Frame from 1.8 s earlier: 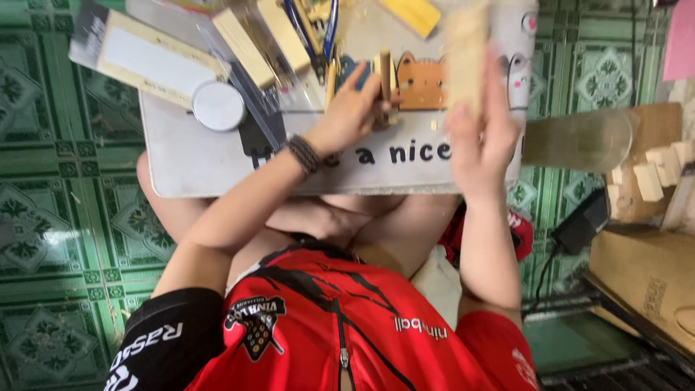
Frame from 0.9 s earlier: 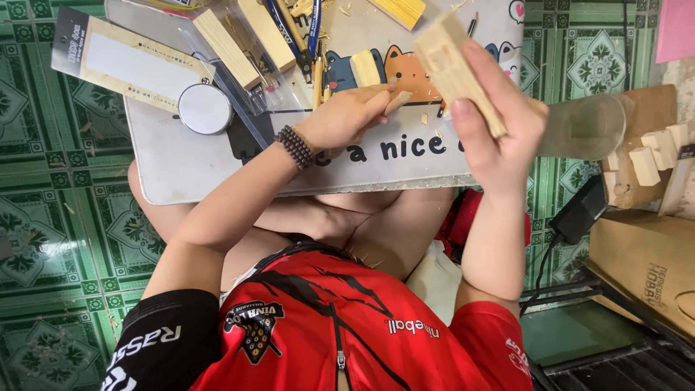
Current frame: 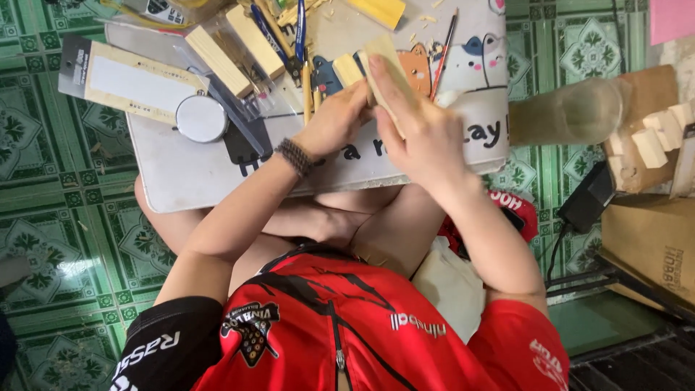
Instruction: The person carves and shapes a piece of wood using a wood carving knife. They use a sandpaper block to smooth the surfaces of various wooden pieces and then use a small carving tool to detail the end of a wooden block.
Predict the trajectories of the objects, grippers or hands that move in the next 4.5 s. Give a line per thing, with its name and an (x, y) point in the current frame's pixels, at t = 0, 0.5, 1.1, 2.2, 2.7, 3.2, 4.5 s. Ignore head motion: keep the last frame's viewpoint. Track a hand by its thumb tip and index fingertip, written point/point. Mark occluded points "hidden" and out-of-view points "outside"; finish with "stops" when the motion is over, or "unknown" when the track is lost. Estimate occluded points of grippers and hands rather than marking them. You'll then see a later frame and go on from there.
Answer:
long rectangular wooden block: (389, 76) (421, 66) (405, 56) (426, 74) (390, 131) stops
wood-handled carving chisel: (368, 96) (368, 93) (369, 89) (335, 81) (240, 130) (176, 143) (189, 152)
partly carved wooden block: (352, 78) (352, 78) (352, 78) (352, 78) (352, 78) (348, 133) (341, 161)
left hand: (375, 110)/(374, 100) (370, 114)/(384, 96) (367, 116)/(384, 89) (357, 99)/(361, 93) (270, 130)/(270, 123) (194, 141)/(198, 138) (210, 158)/(214, 164)
right hand: (378, 106)/(376, 69) (399, 118)/(431, 73) (397, 96)/(391, 78) (421, 96)/(451, 51) (350, 137)/(377, 102) (352, 139)/(369, 112) (338, 178)/(349, 151)

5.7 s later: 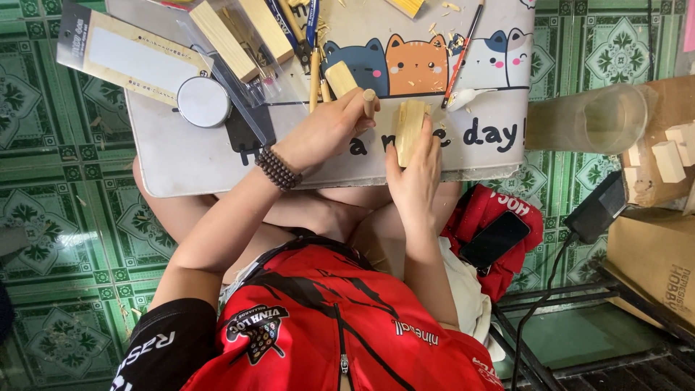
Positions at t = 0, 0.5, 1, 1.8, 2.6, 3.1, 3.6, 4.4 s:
long rectangular wooden block: (410, 130) (458, 115) (412, 115) (389, 89) (420, 114) (416, 117) (421, 120) (372, 110)
wood-handled carving chisel: (368, 103) (374, 112) (379, 116) (367, 108) (372, 105) (372, 97) (369, 101) hidden
right hand: (391, 148)/(425, 118) (447, 146)/(471, 117) (408, 149)/(435, 110) (395, 136)/(410, 101) (410, 129)/(436, 100) (407, 134)/(433, 103) (411, 134)/(437, 102) (389, 147)/(395, 108)

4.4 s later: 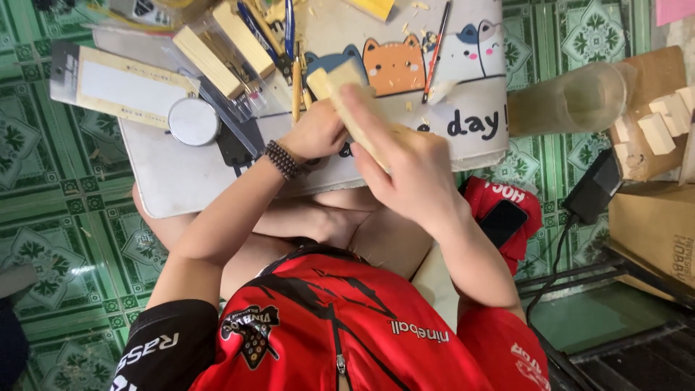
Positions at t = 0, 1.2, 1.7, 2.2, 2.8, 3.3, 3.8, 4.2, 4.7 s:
long rectangular wooden block: (353, 109) (380, 71) (528, 54) (410, 120) (374, 106) stops
wood-handled carving chisel: hidden (361, 92) (358, 88) (358, 87) (214, 106) (285, 87) (300, 74) (299, 68) (305, 61)
partly carved wooden block: (323, 87) (323, 87) (323, 87) (323, 87) (340, 92) (325, 99) stops
left hand: (354, 121)/(354, 121) (364, 111)/(352, 113) (355, 110)/(355, 114) (364, 107)/(357, 112) (257, 113)/(256, 106) (308, 100)/(307, 96) (322, 88)/(308, 92) (320, 80)/(308, 90) (324, 75)/(316, 86)
right hand: (374, 143)/(375, 105) (413, 109)/(403, 86) (492, 98)/(567, 65) (403, 135)/(422, 103) (343, 103)/(352, 80) (317, 111)/(321, 71) (319, 109)/(324, 82) (321, 107)/(323, 81) (334, 106)/(324, 77)

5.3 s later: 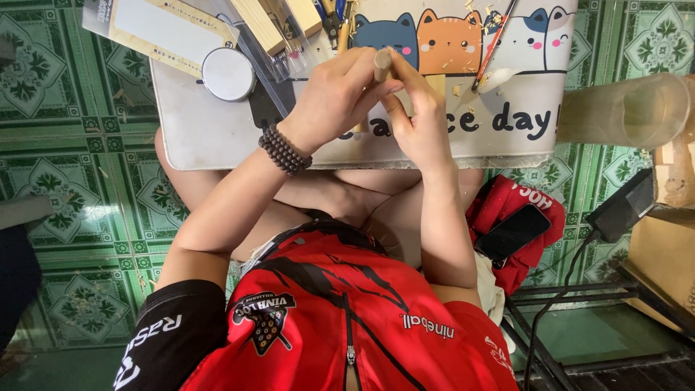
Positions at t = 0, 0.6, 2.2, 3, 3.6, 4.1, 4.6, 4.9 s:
long rectangular wooden block: (435, 96) (604, 71) (419, 43) (414, 70) (580, 91) (446, 70) (452, 78) (553, 96)
wood-handled carving chisel: (381, 67) (397, 64) (380, 49) (387, 75) (405, 52) (394, 56) (392, 56) (399, 63)
right hand: (385, 90)/(392, 51) (524, 75)/(576, 33) (423, 53)/(446, 30) (441, 76)/(431, 58) (455, 80)/(471, 14) (468, 57)/(491, 28) (441, 79)/(448, 46) (505, 83)/(571, 56)

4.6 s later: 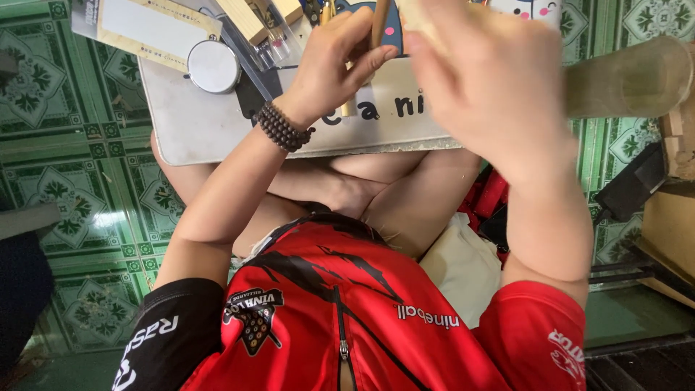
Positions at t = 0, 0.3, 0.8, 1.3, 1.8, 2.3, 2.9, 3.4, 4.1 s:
long rectangular wooden block: (426, 20) (525, 26) (487, 29) (490, 27) (439, 36) (506, 33) (571, 23) (414, 31) (415, 34)
wood-handled carving chisel: (378, 27) (386, 35) (380, 37) (378, 29) (390, 46) (394, 42) (356, 18) (318, 16) (363, 46)
left hand: (393, 57)/(366, 60) (394, 59)/(362, 64) (392, 56)/(369, 60) (385, 60)/(367, 56) (388, 58)/(367, 60) (388, 51)/(368, 56) (367, 29)/(359, 37) (341, 38)/(341, 22) (369, 58)/(366, 62)
right hand: (422, 36)/(426, 1) (486, 33)/outside (482, 5)/(502, 46) (499, 48)/outside (451, 65)/outside (473, 68)/outside (528, 40)/outside (395, 35)/(408, 25) (398, 39)/(409, 28)

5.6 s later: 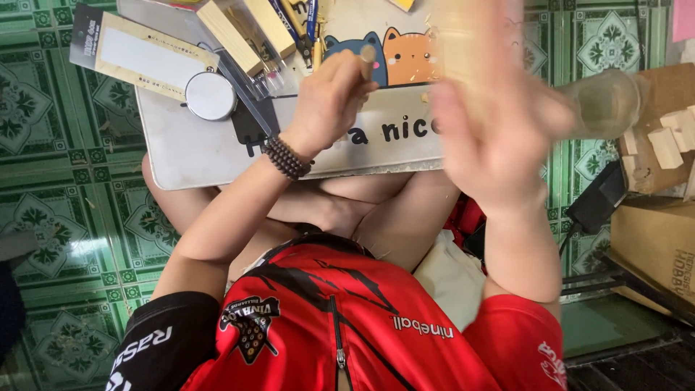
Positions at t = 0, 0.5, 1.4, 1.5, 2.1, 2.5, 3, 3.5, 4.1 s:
long rectangular wooden block: (472, 60) (405, 60) (376, 89) (376, 89) (376, 89) (376, 89) (376, 89) (376, 89) (358, 92)
wood-handled carving chisel: (366, 65) (359, 71) (302, 90) (294, 84) (293, 78) (336, 91) (356, 98) (354, 98) hidden
partly carved wooden block: hidden hidden (344, 107) (342, 107) (346, 116) (345, 132) (339, 142) (340, 129) (342, 114)
left hand: (367, 75)/(355, 83) (354, 81)/(362, 80) (332, 100)/(340, 94) (324, 97)/(333, 91) (321, 83)/(318, 84) (351, 97)/(337, 99) (358, 102)/(345, 104) (350, 103)/(346, 104) (339, 106)/(342, 109)
right hand: (444, 92)/(496, 11) (377, 87)/(367, 34) (345, 127)/(362, 76) (335, 123)/(340, 89) (340, 124)/(364, 98) (334, 152)/(370, 111) (328, 161)/(358, 120) (357, 122)/(383, 93) (382, 118)/(376, 74)

